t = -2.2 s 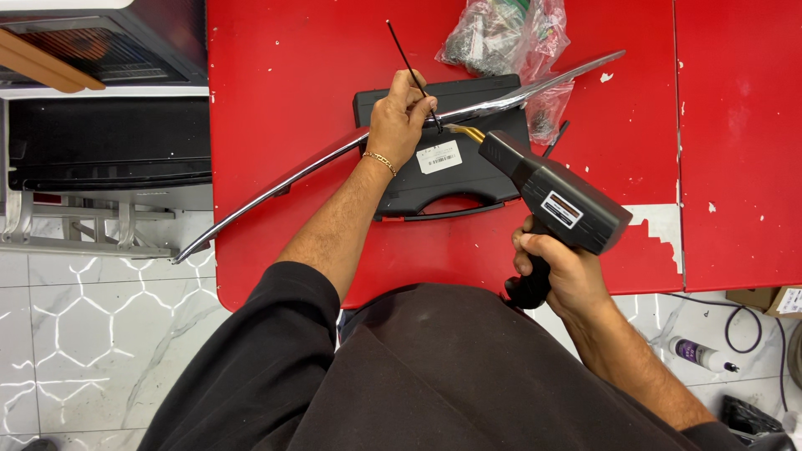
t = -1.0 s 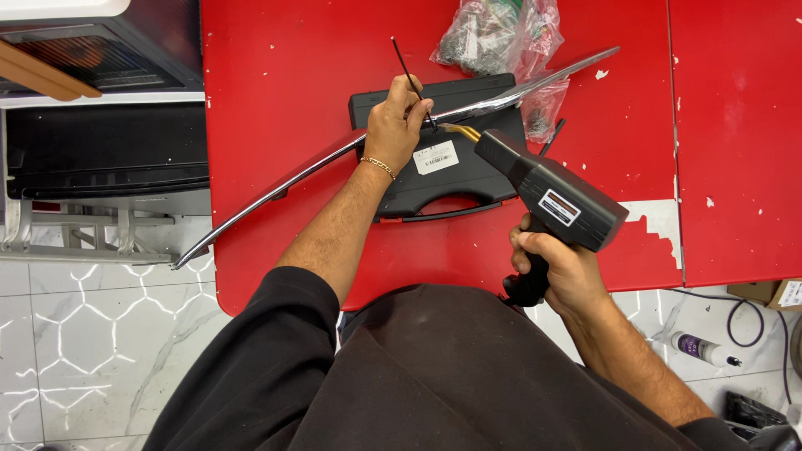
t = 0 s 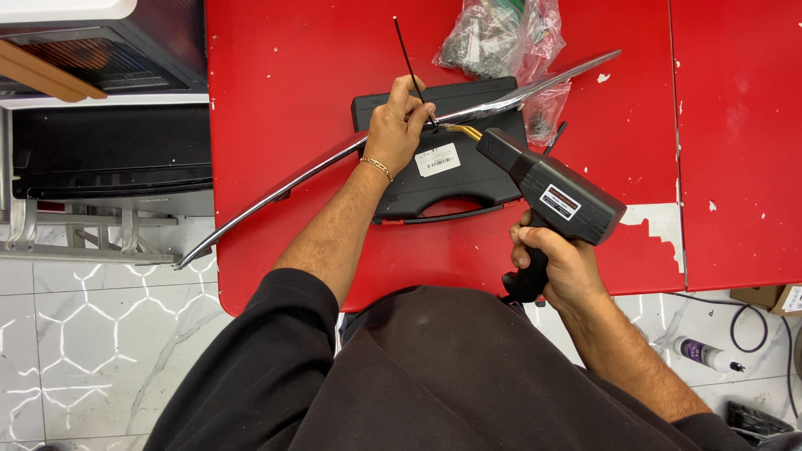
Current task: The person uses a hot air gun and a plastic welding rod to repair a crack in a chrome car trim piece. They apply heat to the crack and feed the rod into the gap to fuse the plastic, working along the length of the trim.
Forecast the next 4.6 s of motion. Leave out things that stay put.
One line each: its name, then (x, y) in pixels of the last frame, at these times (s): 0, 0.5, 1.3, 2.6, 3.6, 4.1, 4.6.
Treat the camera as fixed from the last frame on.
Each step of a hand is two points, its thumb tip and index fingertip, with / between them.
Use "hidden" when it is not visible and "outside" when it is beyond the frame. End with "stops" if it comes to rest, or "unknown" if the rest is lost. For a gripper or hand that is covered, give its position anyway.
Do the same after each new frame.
black plastic welding gun: (555, 198) (554, 198) (553, 199) (553, 200) (559, 195) (561, 200) (566, 220)
right hand: (523, 233)/(526, 225) (524, 233)/(526, 224) (523, 234)/(524, 227) (524, 232)/(525, 225) (530, 231)/(533, 218) (530, 237)/(530, 226) (536, 254)/(538, 248)

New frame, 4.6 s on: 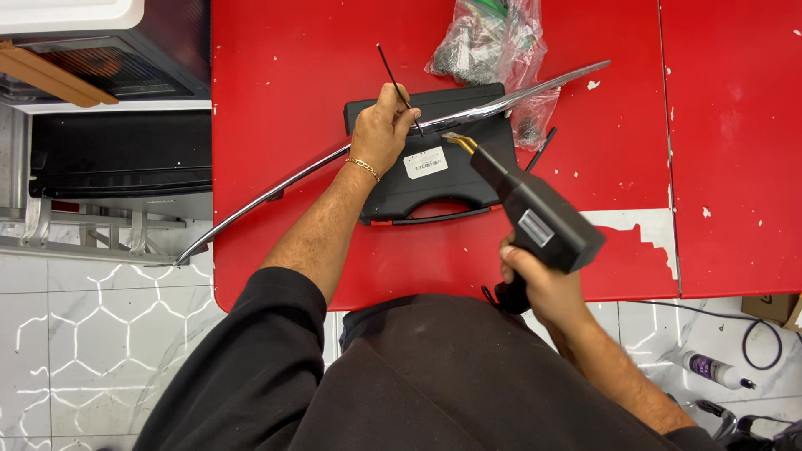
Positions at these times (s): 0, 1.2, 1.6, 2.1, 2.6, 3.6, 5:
black plastic welding gun: (533, 218) (390, 251) (377, 244) (371, 245) stops
thin black welding rod: (397, 88) (379, 91) (379, 85) (375, 79) (376, 78) (390, 75) (393, 72)
long chrome car trim: (434, 124) (418, 126) (414, 123) stops
left hand: (417, 111)/(405, 103) (406, 115)/(391, 106) (404, 112)/(391, 102) (401, 110)/(387, 98) (400, 110)/(387, 98) (406, 111)/(395, 97) (405, 113)/(398, 111)
right hand: (504, 251)/(506, 245) (421, 290)/(415, 261) (409, 284)/(407, 264) (404, 269)/(403, 264) stops

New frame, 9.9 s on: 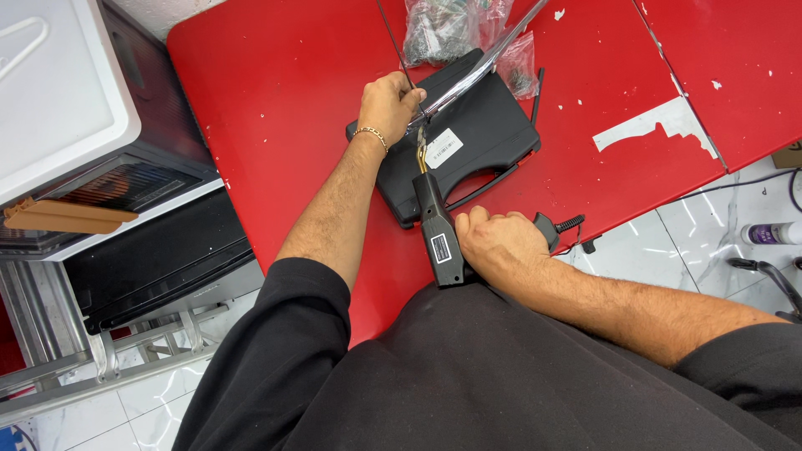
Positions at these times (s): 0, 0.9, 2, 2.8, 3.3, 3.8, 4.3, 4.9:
black plastic welding gun: (439, 237) (451, 234) (459, 237) stops
thin black welding rod: (399, 55) (375, 61) (414, 81) (411, 76) (405, 72) (396, 68) (395, 69) (402, 75)
left hand: (421, 93)/(412, 103) (412, 92)/(402, 104) (433, 106)/(426, 105) (430, 106)/(427, 112) (430, 107)/(421, 111) (424, 107)/(420, 108) stops
right hand: (495, 239)/(481, 240) (506, 233)/(494, 235) (502, 240)/(495, 234) (515, 240)/(504, 246) (504, 243)/(496, 236) (502, 241)/(494, 235) (513, 244)/(503, 238) (512, 242)/(499, 234)

